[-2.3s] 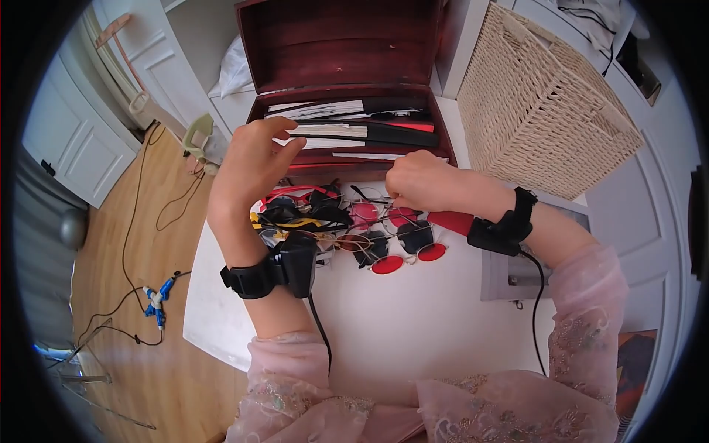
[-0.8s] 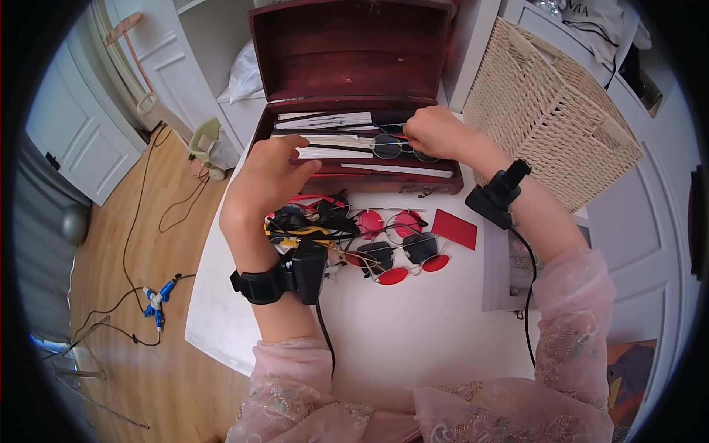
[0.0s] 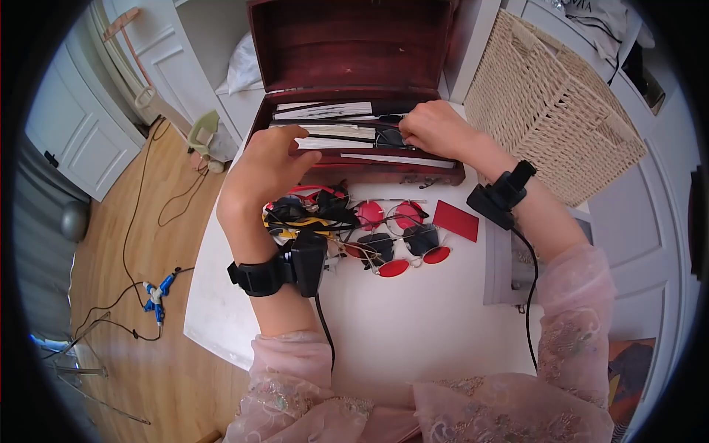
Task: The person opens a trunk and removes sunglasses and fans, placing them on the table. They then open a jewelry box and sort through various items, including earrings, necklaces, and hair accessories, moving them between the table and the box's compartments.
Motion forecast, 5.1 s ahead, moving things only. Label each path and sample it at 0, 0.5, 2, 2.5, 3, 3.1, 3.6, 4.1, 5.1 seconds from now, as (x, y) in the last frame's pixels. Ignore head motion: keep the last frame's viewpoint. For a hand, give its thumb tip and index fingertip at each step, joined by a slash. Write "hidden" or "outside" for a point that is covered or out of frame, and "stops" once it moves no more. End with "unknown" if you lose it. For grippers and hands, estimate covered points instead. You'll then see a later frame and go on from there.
clear wire-frame glasses: (360, 229) (360, 229) (437, 194) (400, 143) (392, 150) stops
black studded sunglasses: (316, 217) (316, 217) (316, 217) (316, 217) (316, 217) (316, 217) (316, 217) (361, 222) (383, 225)
right hand: (410, 139)/(413, 136) (396, 218)/(393, 211) (463, 185)/(459, 181) (421, 134)/(421, 133) (410, 147)/(412, 144) (409, 150)/(412, 145) (405, 212)/(409, 209) (371, 236)/(379, 215) (395, 224)/(400, 210)

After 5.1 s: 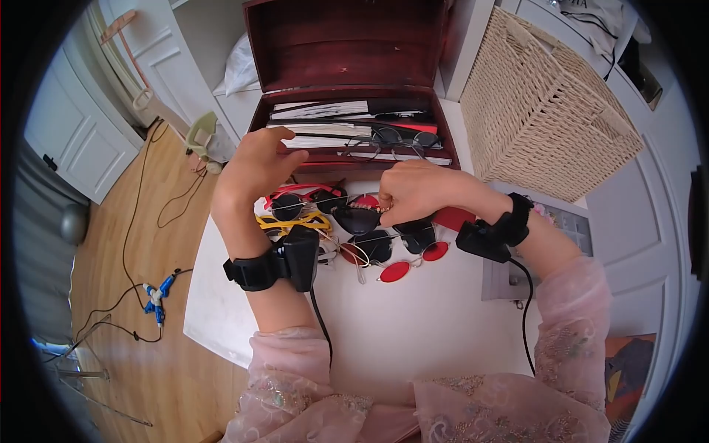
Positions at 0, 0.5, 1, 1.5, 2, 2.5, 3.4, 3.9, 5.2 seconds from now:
black studded sunglasses: (379, 221) (399, 183) (400, 89) (384, 103) (361, 110) (366, 117) (378, 113) stops
square dark sunglasses: (395, 241) (395, 241) (395, 241) (395, 241) (395, 241) (395, 241) (395, 241) (395, 241) (344, 155)
left hand: (303, 156)/(287, 141) (300, 150)/(294, 140) (334, 143)/(341, 138) (332, 125)/(334, 113) (341, 110)/(335, 91) (312, 98)/(308, 67) (252, 129)/(243, 120) stops
right hand: (392, 221)/(397, 207) (412, 192)/(422, 182) (409, 104)/(413, 106) (397, 121)/(384, 100) (369, 127)/(364, 105) (375, 113)/(371, 114) (384, 105)/(382, 96) (404, 199)/(399, 195) (357, 142)/(358, 138)

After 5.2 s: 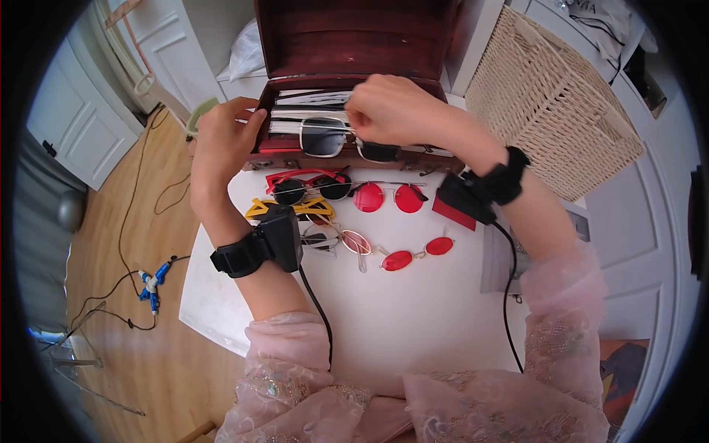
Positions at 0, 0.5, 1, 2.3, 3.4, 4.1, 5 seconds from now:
square dark sunglasses: (351, 141) (302, 124) (302, 135) stops
gold-framed pink-tinted sunglasses: (340, 235) (340, 235) (340, 235) (342, 234) (345, 225) (351, 219) (395, 122)
right hand: (365, 128)/(366, 124) (306, 113)/(307, 112) (316, 117)/(315, 115) (350, 228)/(354, 226) (355, 218)/(357, 214) (363, 212)/(359, 212) (408, 114)/(407, 112)

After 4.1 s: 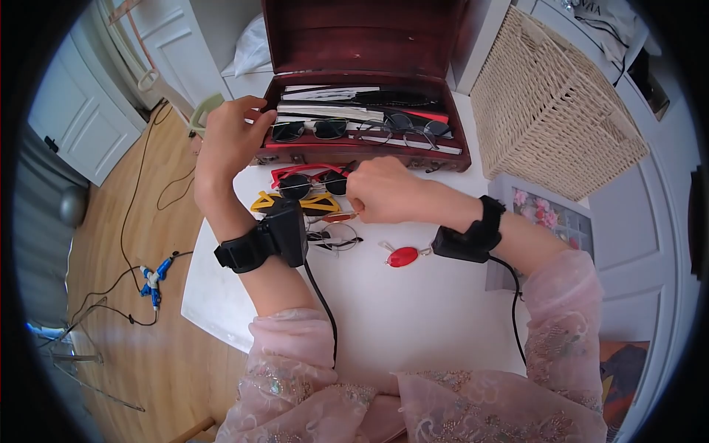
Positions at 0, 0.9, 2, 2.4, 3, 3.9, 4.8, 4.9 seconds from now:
gold-framed pink-tinted sunglasses: (357, 215) (402, 118) stops
round red sunglasses: (395, 193) (395, 193) (403, 204) (401, 203) (401, 217) (398, 220) (400, 228) (400, 225)
right hand: (370, 208)/(365, 207) (415, 111)/(414, 109) (404, 190)/(405, 181) (410, 196)/(405, 183) (406, 210)/(405, 199) (404, 215)/(406, 200) (401, 228)/(404, 217) (401, 224)/(401, 215)

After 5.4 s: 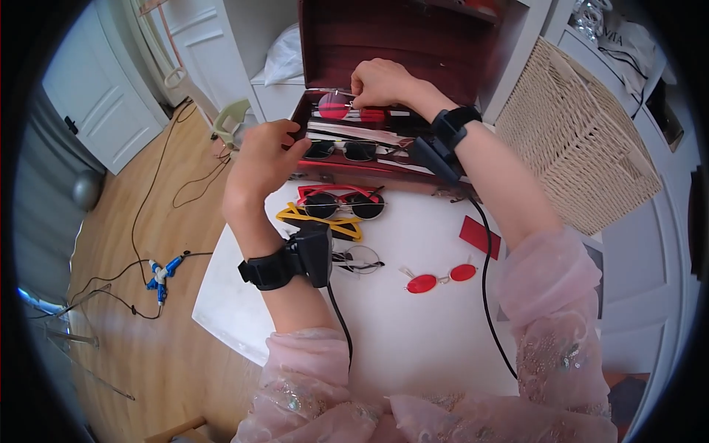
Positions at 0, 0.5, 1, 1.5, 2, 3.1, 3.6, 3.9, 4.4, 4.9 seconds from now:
round dark sunglasses with metal top bar: (343, 205) (343, 205) (343, 205) (343, 205) (343, 205) (343, 205) (353, 210) (355, 212) (388, 198) (413, 162)
yellow-framed sunglasses: (319, 223) (319, 223) (319, 223) (319, 223) (319, 223) (319, 223) (319, 223) (326, 228) (330, 223) (335, 215)
left hand: (304, 141)/(294, 128) (315, 142)/(303, 127) (316, 142)/(304, 126) (316, 141)/(305, 127) (323, 144)/(311, 130) (316, 144)/(304, 130) stops
right hand: (358, 107)/(361, 98) (347, 109)/(352, 97) (353, 112)/(357, 100) (355, 107)/(357, 98) (351, 102)/(348, 97) (371, 182)/(370, 177) (372, 206)/(372, 199) (380, 218)/(376, 213) (405, 194)/(403, 185) (412, 165)/(413, 154)

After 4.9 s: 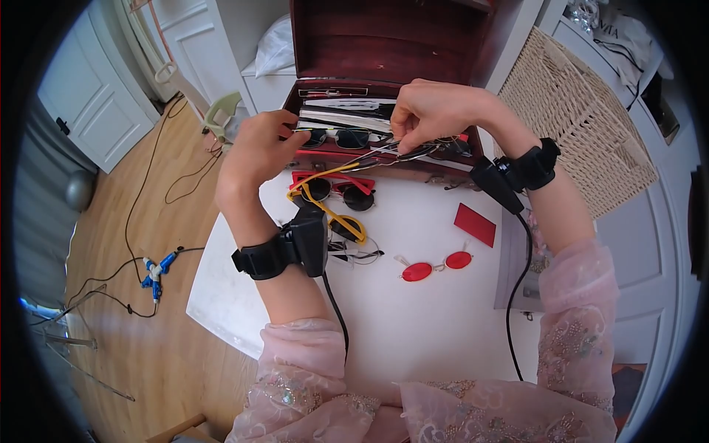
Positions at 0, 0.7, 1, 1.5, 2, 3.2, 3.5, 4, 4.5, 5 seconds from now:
round dark sunglasses with metal top bar: (407, 147) (361, 140) (350, 144) stops
small oval red sunglasses: (438, 267) (438, 267) (438, 267) (438, 267) (439, 265) (380, 111) (373, 126) stops
yellow-framed sunglasses: (328, 203) (333, 215) (333, 215) (333, 215) (333, 215) (333, 215) (333, 215) (333, 215) (334, 222) (390, 192)
round clear glasses with black tips: (342, 250) (342, 250) (342, 250) (342, 250) (342, 250) (342, 250) (342, 250) (342, 250) (342, 250) (382, 251)
right hand: (405, 151)/(407, 140) (374, 131)/(376, 127) (371, 143)/(371, 135) (444, 228)/(440, 220) (452, 264)/(450, 261) (385, 115)/(386, 111) (382, 123)/(385, 117) (361, 153)/(362, 146) (360, 218)/(364, 209) (415, 193)/(419, 183)

